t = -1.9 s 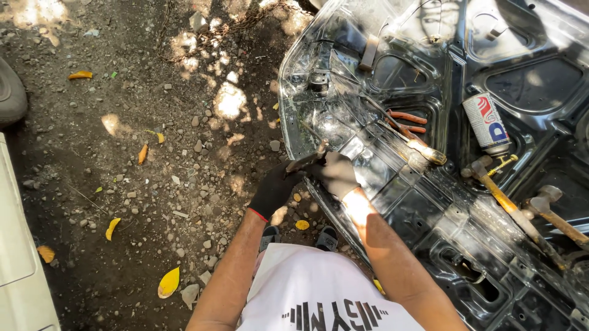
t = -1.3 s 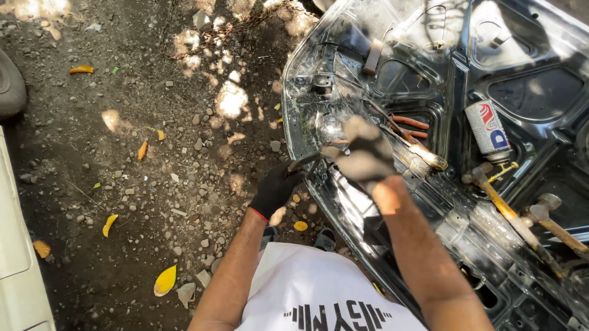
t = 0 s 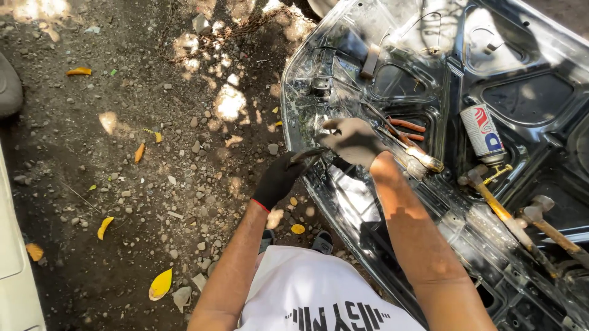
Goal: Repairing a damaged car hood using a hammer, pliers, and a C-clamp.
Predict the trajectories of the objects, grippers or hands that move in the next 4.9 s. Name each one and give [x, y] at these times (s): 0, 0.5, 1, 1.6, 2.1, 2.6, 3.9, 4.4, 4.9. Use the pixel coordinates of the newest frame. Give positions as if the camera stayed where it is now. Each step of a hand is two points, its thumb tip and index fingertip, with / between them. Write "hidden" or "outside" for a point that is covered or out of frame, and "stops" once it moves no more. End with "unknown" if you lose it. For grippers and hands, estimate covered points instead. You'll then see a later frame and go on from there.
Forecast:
yellow-handled ball-peen hammer: [497, 206] [497, 206] [497, 206] [497, 206] [497, 206] [497, 206] [497, 206] [497, 206] [485, 190]
left hand: [302, 165]/[303, 161] [300, 160]/[304, 162] [299, 159]/[302, 157] [306, 153]/[307, 151] [310, 157]/[310, 154] [308, 156]/[308, 153] [302, 156]/[303, 148] [300, 204]/[299, 214] [308, 196]/[314, 198]
right hand: [320, 139]/[323, 127] [368, 131]/[371, 129] [331, 139]/[319, 130] [325, 132]/[335, 140] [335, 121]/[333, 124] [341, 137]/[343, 139] [368, 162]/[385, 149] [401, 212]/[410, 202] [468, 189]/[481, 179]

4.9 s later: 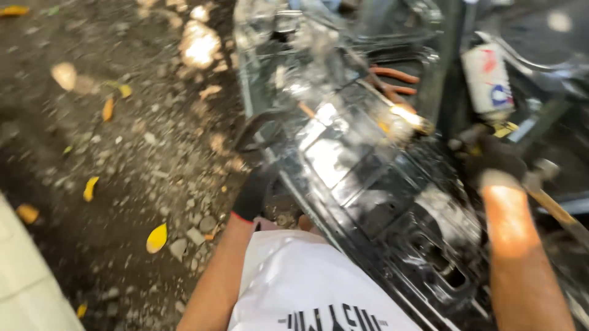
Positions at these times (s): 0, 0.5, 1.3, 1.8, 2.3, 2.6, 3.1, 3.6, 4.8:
yellow-handled ball-peen hammer: [480, 156] [479, 178] [421, 304] [521, 243] [457, 194] [454, 187] [452, 189] [451, 191] [445, 184]
yellow-handled screwdriver: [401, 113] [401, 113] [422, 126] [367, 184] [343, 160] [342, 156] [337, 152] [324, 162] [320, 156]
left hand: [275, 170]/[283, 171] [288, 195]/[296, 190] [428, 131]/[423, 125] [394, 189]/[399, 176] [373, 170]/[369, 144] [361, 146]/[363, 151] [331, 141]/[346, 130] [353, 169]/[348, 146] [348, 156]/[340, 133]
right hand: [460, 155]/[478, 143] [459, 159]/[462, 151] [425, 307]/[428, 278] [559, 260]/[536, 254] [461, 189]/[444, 167] [456, 178]/[440, 157] unknown

